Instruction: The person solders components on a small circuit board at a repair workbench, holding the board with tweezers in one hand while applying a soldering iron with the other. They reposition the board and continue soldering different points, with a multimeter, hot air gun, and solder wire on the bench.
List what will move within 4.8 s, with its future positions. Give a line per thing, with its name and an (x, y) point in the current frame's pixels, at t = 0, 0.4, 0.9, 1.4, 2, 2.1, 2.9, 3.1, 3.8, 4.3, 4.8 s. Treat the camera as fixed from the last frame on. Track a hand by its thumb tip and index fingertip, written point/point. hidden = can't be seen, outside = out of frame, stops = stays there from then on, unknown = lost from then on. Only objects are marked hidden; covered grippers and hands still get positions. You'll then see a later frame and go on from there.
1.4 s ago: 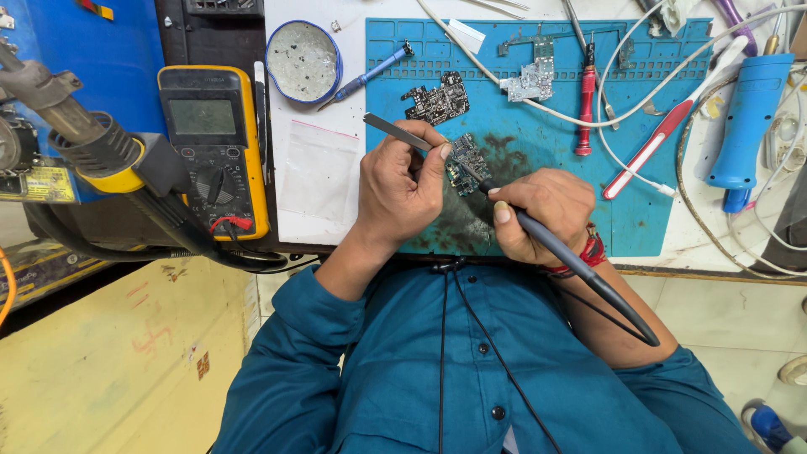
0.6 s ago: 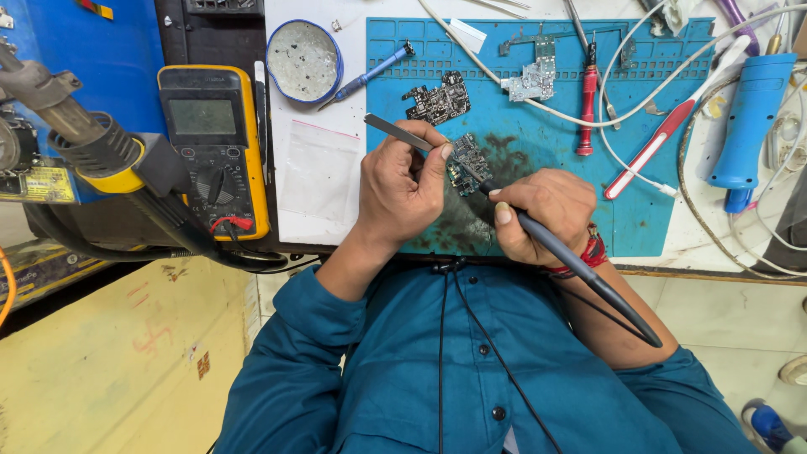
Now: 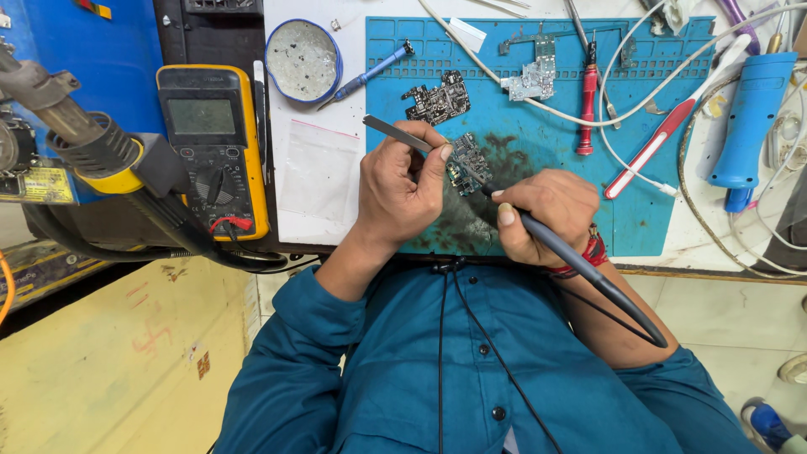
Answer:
metal tweezers: (405, 137) (406, 136) (407, 136) (408, 136) (408, 136) (406, 136) (406, 137) (406, 137) (406, 136) (375, 173) (377, 150)
grey soldering iron: (540, 230) (541, 228) (539, 228) (541, 231) (540, 230) (538, 229) (537, 229) (537, 229) (542, 227) (488, 190) (495, 187)
left hand: (445, 144)/(437, 144) (445, 144)/(437, 146) (448, 146)/(437, 146) (447, 145)/(438, 147) (448, 146)/(439, 148) (447, 145)/(439, 148) (445, 145)/(437, 147) (446, 145)/(438, 147) (445, 145)/(437, 147) (418, 167)/(405, 154) (429, 145)/(420, 134)
right hand: (502, 201)/(505, 195) (505, 199)/(508, 196) (502, 202)/(506, 198) (504, 203)/(507, 199) (501, 201)/(505, 197) (501, 201)/(505, 196) (500, 200)/(503, 194) (499, 199)/(502, 194) (503, 195)/(508, 181) (474, 186)/(470, 147) (462, 189)/(475, 146)

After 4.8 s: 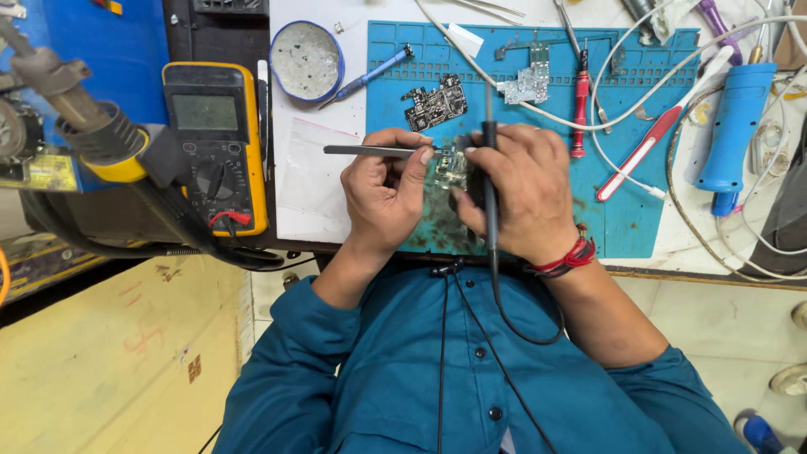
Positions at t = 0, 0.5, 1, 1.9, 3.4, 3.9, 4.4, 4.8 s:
metal tweezers: (376, 151) (393, 154) (400, 155) stops
grey soldering iron: (490, 189) (547, 218) (528, 230) (528, 230) (535, 221) (533, 221) (534, 229) (541, 229)
left hand: (427, 148)/(419, 137) (437, 156)/(430, 154) (440, 158)/(432, 156) stops
right hand: (459, 190)/(472, 148) (507, 191)/(516, 177) (491, 201)/(495, 196) (493, 201)/(496, 198) (499, 193)/(503, 190) (497, 191)/(500, 189) (497, 201)/(500, 195) (503, 201)/(507, 199)

